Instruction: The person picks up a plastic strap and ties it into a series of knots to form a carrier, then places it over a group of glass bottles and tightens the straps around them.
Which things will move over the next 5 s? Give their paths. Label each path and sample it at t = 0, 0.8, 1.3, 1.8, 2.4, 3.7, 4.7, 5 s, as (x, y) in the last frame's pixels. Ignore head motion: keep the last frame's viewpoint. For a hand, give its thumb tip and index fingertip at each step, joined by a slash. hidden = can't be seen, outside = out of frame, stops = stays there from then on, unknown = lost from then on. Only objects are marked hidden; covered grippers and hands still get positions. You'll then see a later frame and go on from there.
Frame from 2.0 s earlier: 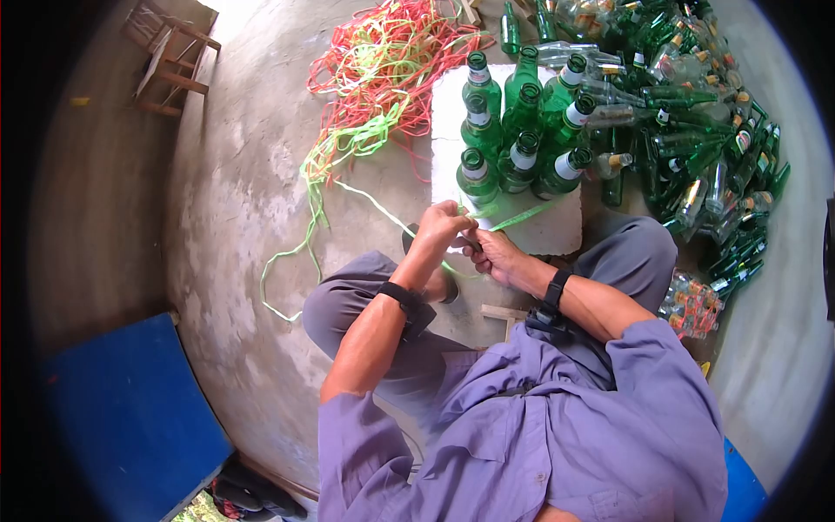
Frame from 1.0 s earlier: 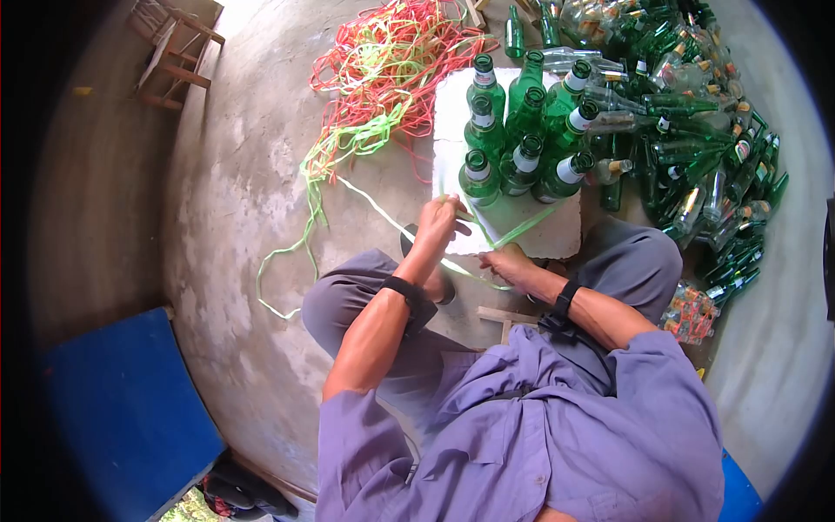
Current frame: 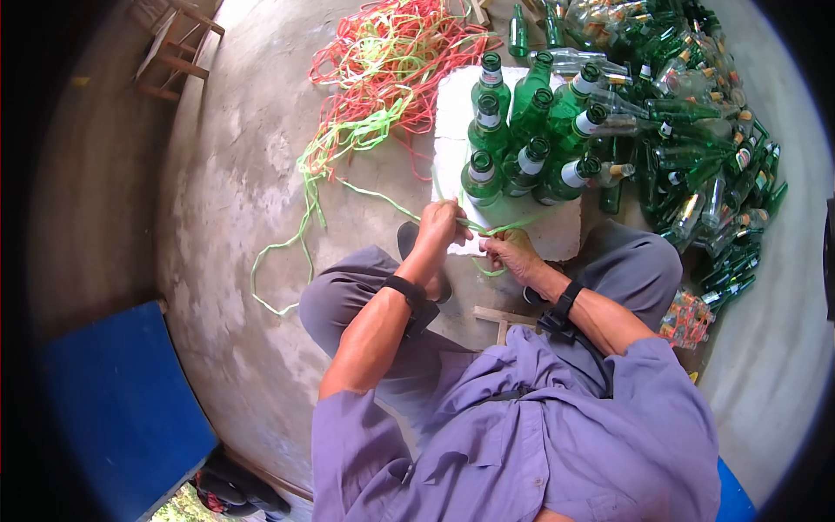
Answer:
light green plastic strap: (483, 232) (475, 228) (480, 213) (485, 209) stops
left hand: (455, 197)/(462, 214) (439, 190)/(449, 208) (417, 169)/(430, 185) (422, 159)/(439, 176) (417, 168)/(432, 180) (456, 189)/(452, 187) (453, 189)/(451, 186) (458, 196)/(455, 195)
right hand: (481, 243)/(480, 242) (482, 235)/(478, 245) (491, 226)/(491, 233) (508, 231)/(508, 235) (516, 222)/(516, 230) (496, 206)/(497, 215) (499, 216)/(497, 223) (494, 213)/(493, 216)

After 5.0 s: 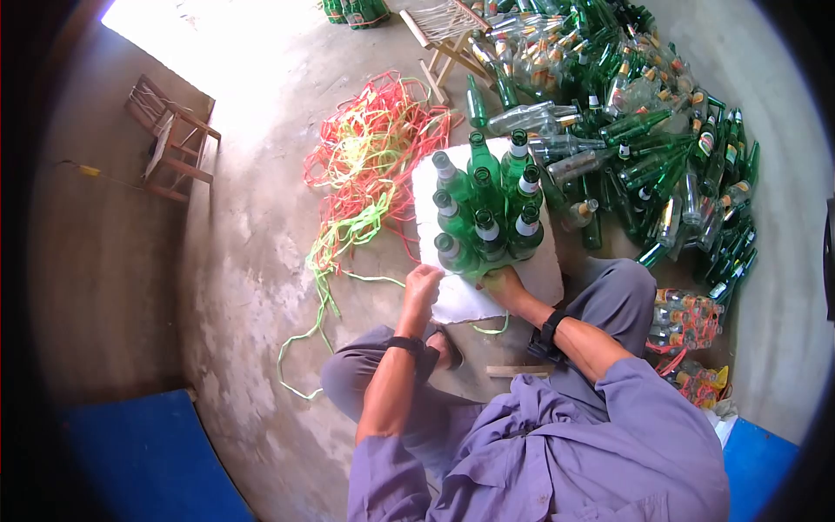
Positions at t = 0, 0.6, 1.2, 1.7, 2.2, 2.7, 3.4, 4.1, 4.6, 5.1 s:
light green plastic strap: (466, 277) (468, 280) (473, 287) (479, 289) (466, 282) (464, 282) (469, 291) (465, 289) (463, 279) (462, 283)
left hand: (441, 272)/(438, 272) (444, 277)/(446, 282) (455, 278)/(465, 282) (462, 276)/(472, 276) (457, 274)/(465, 279) (456, 269)/(467, 279) (457, 274)/(461, 273) (455, 268)/(453, 266) (453, 264)/(453, 260) (450, 263)/(454, 270)
right hand: (475, 280)/(475, 282) (481, 282)/(480, 289) (483, 288)/(482, 298) (490, 301)/(489, 310) (562, 217)/(566, 226) (489, 132)/(487, 161) (501, 174)/(494, 175) (495, 173)/(481, 176) (487, 164)/(484, 169) (513, 146)/(503, 170)

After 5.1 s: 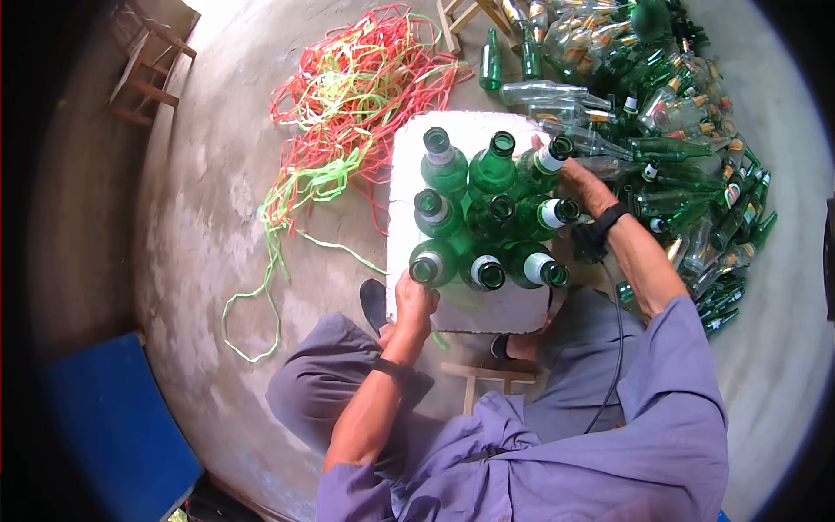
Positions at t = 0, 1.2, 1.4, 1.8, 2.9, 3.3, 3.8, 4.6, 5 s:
left hand: (423, 267)/(427, 275) (418, 290)/(426, 294) (416, 291)/(426, 295) (417, 292)/(422, 301) (394, 241)/(397, 249) (409, 232)/(406, 241) (402, 238)/(399, 242) (410, 279)/(414, 276) (411, 276)/(415, 268)
right hand: (538, 138)/(514, 160) (448, 338)/(443, 325) (427, 299)/(427, 297) (426, 300)/(429, 293) (432, 289)/(436, 299) (433, 290)/(438, 300) (441, 292)/(447, 302) (442, 294)/(443, 302) (450, 287)/(451, 295)

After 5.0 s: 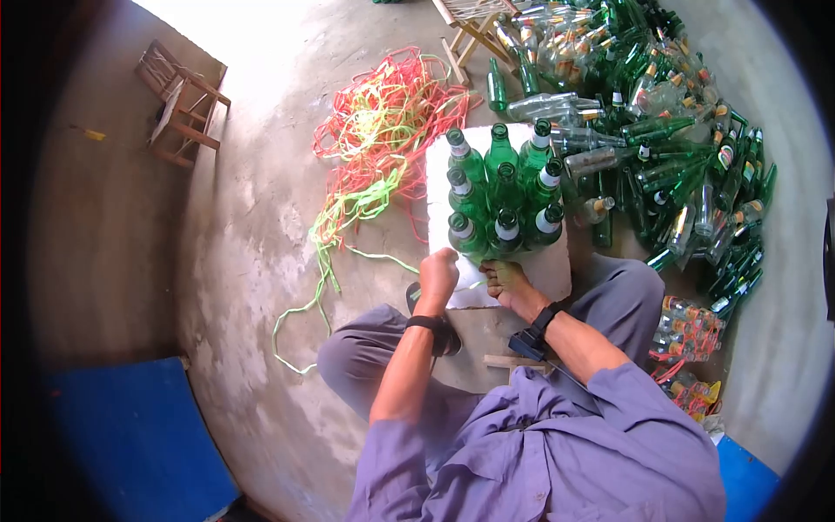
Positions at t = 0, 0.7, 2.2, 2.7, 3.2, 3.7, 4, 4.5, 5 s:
light green plastic strap: (470, 261) (466, 291) (469, 269) (472, 271) (472, 271) (468, 265) stops
left hand: (450, 258)/(453, 252) (466, 271)/(468, 268) (468, 269)/(468, 270) (468, 275)/(474, 273) (470, 269)/(473, 270) (465, 267)/(466, 268) stops
right hand: (483, 262)/(485, 269) (469, 309)/(472, 315) (473, 274)/(473, 275) (472, 266)/(472, 270) (475, 263)/(475, 270) (478, 268)/(476, 271) (473, 264)/(475, 267) stops

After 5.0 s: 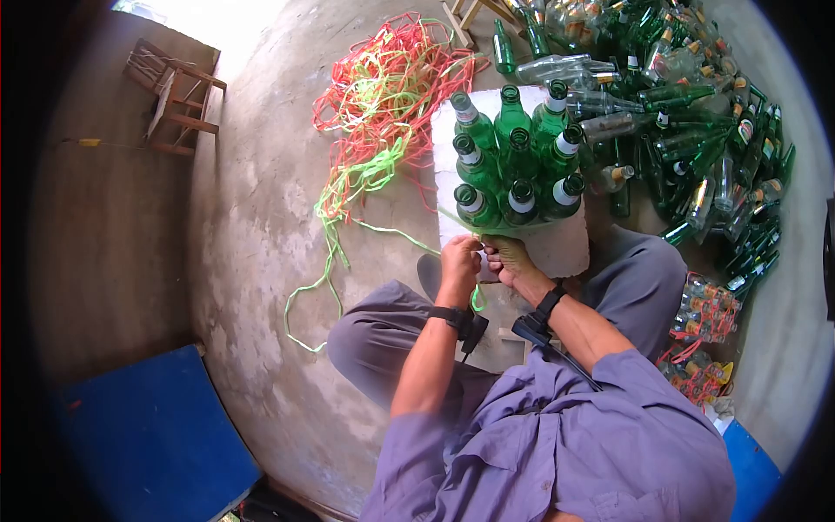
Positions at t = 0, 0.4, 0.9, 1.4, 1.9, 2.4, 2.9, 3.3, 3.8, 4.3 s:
light green plastic strap: (478, 236) (476, 237) (474, 233) (476, 233) (471, 243) (476, 243) (484, 272) (496, 299) (489, 296) (457, 260)
left hand: (476, 238)/(473, 237) (477, 239)/(473, 241) (462, 229)/(461, 226) (458, 226)/(452, 218) (469, 253)/(467, 245) (475, 254)/(472, 247) (495, 312)/(493, 307) (512, 357)/(517, 348) (482, 357)/(492, 349) (480, 287)/(476, 263)
right hand: (484, 237)/(488, 239) (482, 238)/(487, 241) (481, 233)/(483, 234) (486, 228)/(488, 234) (472, 232)/(469, 236) (476, 229)/(479, 231) (475, 244)/(474, 248) (481, 261)/(481, 270) (466, 244)/(469, 255) (450, 251)/(463, 244)

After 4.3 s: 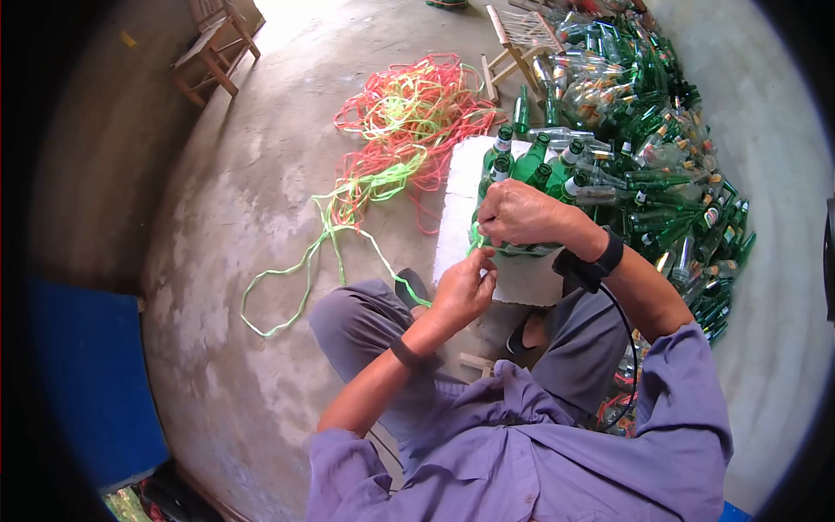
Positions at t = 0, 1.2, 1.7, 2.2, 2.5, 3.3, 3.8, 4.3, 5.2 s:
light green plastic strap: (483, 245) (493, 233) (508, 245) (511, 255) (465, 252) (424, 266) (559, 213) (609, 149) (534, 227)
left hand: (493, 275)/(492, 256) (516, 275)/(514, 271) (538, 299)/(538, 289) (543, 302)/(545, 296) (372, 268)/(397, 241) (288, 144)/(296, 145) (512, 113)/(491, 123) (532, 86)/(520, 104) (431, 221)/(418, 215)
right hand: (487, 231)/(495, 231) (514, 209)/(507, 194) (504, 214)/(502, 190) (525, 273)/(512, 262) (519, 255)/(522, 257) (536, 242)/(526, 255) (599, 225)/(575, 240) (620, 211)/(605, 222) (579, 232)/(575, 233)

